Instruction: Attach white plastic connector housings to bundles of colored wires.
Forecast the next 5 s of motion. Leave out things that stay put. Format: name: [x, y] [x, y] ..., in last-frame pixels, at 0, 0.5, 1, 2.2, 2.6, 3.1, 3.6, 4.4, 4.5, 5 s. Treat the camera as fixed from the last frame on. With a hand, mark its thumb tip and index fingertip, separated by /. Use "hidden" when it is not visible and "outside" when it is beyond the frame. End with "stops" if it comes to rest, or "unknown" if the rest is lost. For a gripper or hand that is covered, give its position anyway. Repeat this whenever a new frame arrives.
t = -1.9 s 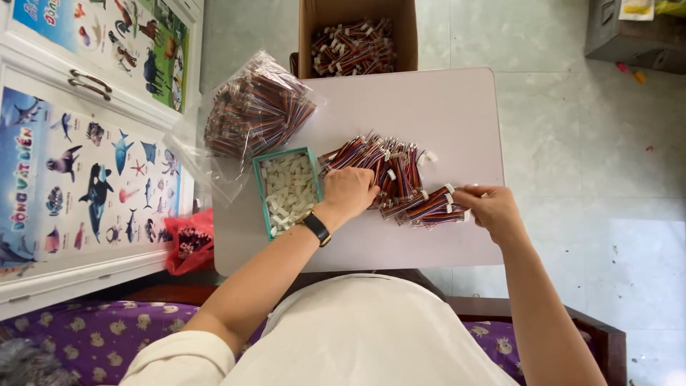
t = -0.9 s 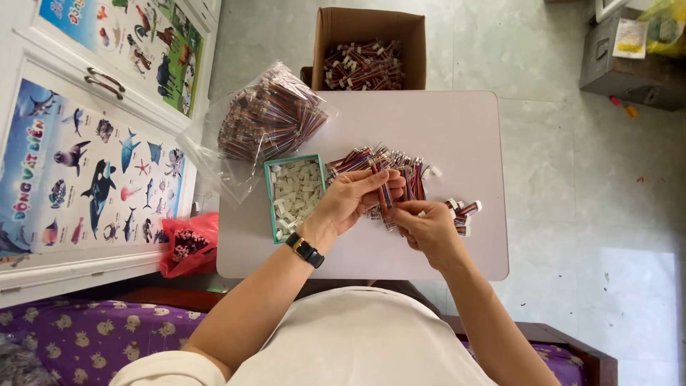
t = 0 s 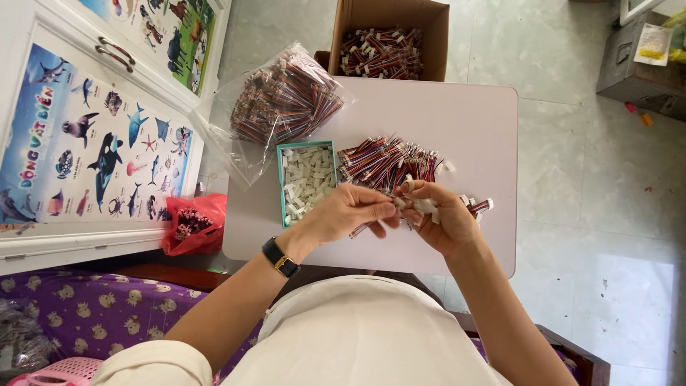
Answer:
colored wire bundle: [373, 218] [363, 215] [359, 216] [370, 205] [373, 206] [376, 214] [389, 207] hidden hidden hidden
colored wire bundle: hidden hidden hidden hidden hidden hidden hidden [393, 174] [391, 168] [378, 205]
white plastic connector housing: [404, 189] [394, 194] [391, 201] [390, 202] [391, 202] [395, 208] [400, 206] hidden hidden hidden
handful of white connector housings: [426, 208] [422, 214] [427, 197] [428, 197] [429, 201] [433, 209] [437, 208] [442, 202] [443, 202] [447, 198]
left hand: [392, 208]/[401, 211] [382, 201]/[389, 205] [387, 209]/[389, 218] [387, 209]/[384, 211] [383, 207]/[383, 218] [391, 207]/[394, 218] [396, 206]/[391, 217] [391, 178]/[390, 186] [393, 178]/[393, 177] [391, 190]/[400, 191]
right hand: [415, 194]/[402, 185] [399, 205]/[393, 195] [396, 205]/[390, 193] [396, 201]/[397, 193] [392, 204]/[396, 197] [397, 213]/[399, 206] [403, 212]/[405, 203] [391, 189]/[382, 193] [388, 190]/[380, 196] [414, 195]/[406, 195]

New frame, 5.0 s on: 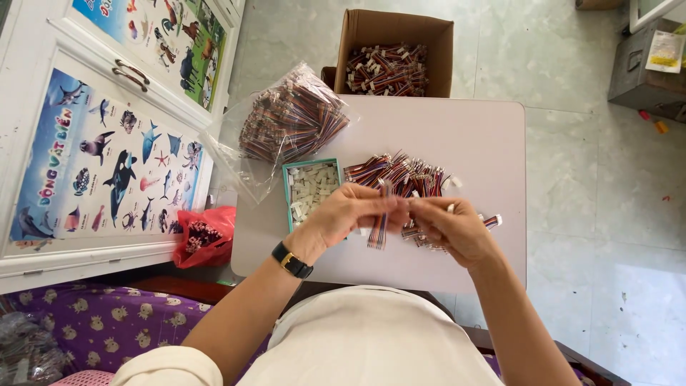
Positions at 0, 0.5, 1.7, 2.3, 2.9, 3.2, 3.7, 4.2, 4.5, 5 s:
colored wire bundle: [381, 216] [376, 226] [368, 225] [370, 232] [361, 234] [360, 234] [362, 235] [374, 222] [376, 220] [381, 224]
white plastic connector housing: hidden hidden [392, 201] [394, 213] [399, 221] [400, 222] [397, 222] [394, 219] [397, 215] [401, 215]
handful of white connector housings: [449, 208] [436, 202] [423, 225] [423, 232] [438, 230] [438, 233] [439, 217] [432, 216] [436, 217] [443, 213]
left hand: [393, 201]/[402, 201] [393, 210]/[400, 215] [385, 208]/[393, 210] [387, 222]/[395, 222] [389, 230]/[390, 233] [389, 231]/[391, 234] [389, 235]/[390, 234] [389, 225]/[389, 234] [395, 227]/[393, 234] [396, 217]/[401, 226]
right hand: [417, 205]/[408, 206] [404, 189]/[394, 189] [425, 197]/[387, 189] [403, 206]/[390, 197] [409, 221]/[401, 209] [410, 223]/[403, 211] [408, 223]/[402, 213] [397, 221]/[400, 214] [399, 223]/[401, 212] [408, 219]/[405, 210]

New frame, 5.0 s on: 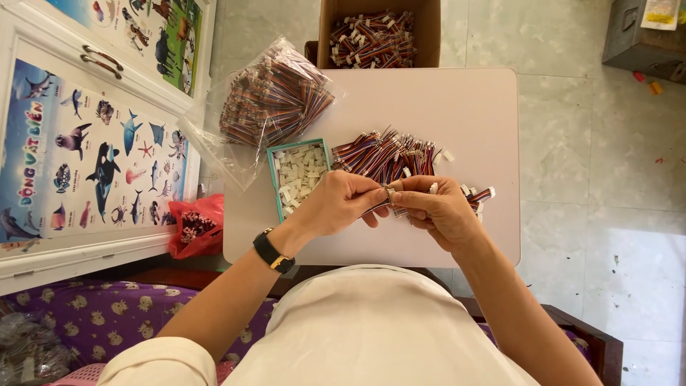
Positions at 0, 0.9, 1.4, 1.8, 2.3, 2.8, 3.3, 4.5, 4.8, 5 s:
colored wire bundle: [370, 205] [376, 198] [440, 208] [443, 210] hidden hidden hidden hidden hidden hidden
colored wire bundle: hidden hidden hidden hidden [375, 164] [389, 171] [381, 190] [368, 216] stops
white plastic connector housing: [390, 194] [391, 200] [472, 203] hidden hidden hidden hidden hidden hidden hidden
white plastic connector housing: hidden hidden hidden hidden hidden hidden hidden [399, 185] [394, 192] [391, 199]
handful of white connector housings: [432, 190] [425, 201] hidden hidden hidden [413, 192] [410, 205] [417, 207] [416, 217] [423, 221]
left hand: [383, 196]/[389, 206] [380, 210]/[375, 222] [352, 152]/[352, 152] [348, 153]/[345, 150] [364, 162]/[367, 137] [388, 185]/[379, 156] [387, 179]/[393, 178] [386, 209]/[392, 210] [384, 203]/[389, 207] [389, 212]/[393, 214]
right hand: [397, 198]/[394, 189] [390, 206]/[391, 197] [464, 208]/[466, 202] [461, 182]/[457, 184] [381, 164]/[367, 182] [385, 192]/[387, 203] [382, 217]/[386, 220] [405, 189]/[393, 176] [397, 197]/[390, 190] [399, 207]/[392, 197]

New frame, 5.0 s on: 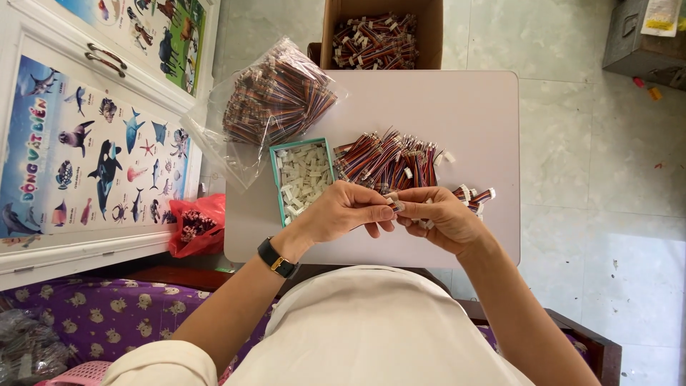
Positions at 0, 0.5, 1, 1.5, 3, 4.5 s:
colored wire bundle: [366, 214] [357, 219] [355, 219] [355, 218] [356, 218] [375, 204]
handful of white connector housings: [424, 222] [431, 220] [434, 223] [434, 224] [436, 205] [431, 206]

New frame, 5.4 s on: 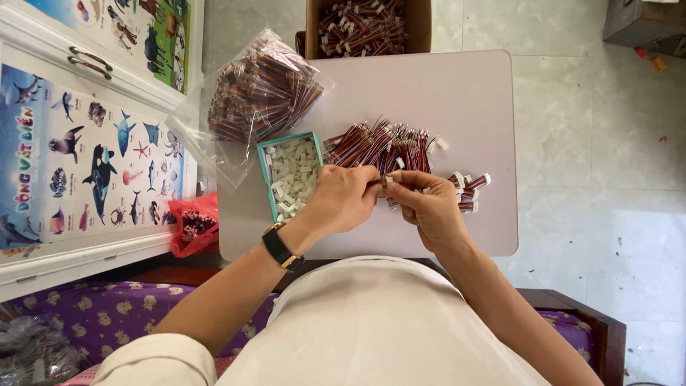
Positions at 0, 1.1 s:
left hand: [384, 187]/[376, 190] [375, 158]/[374, 167]

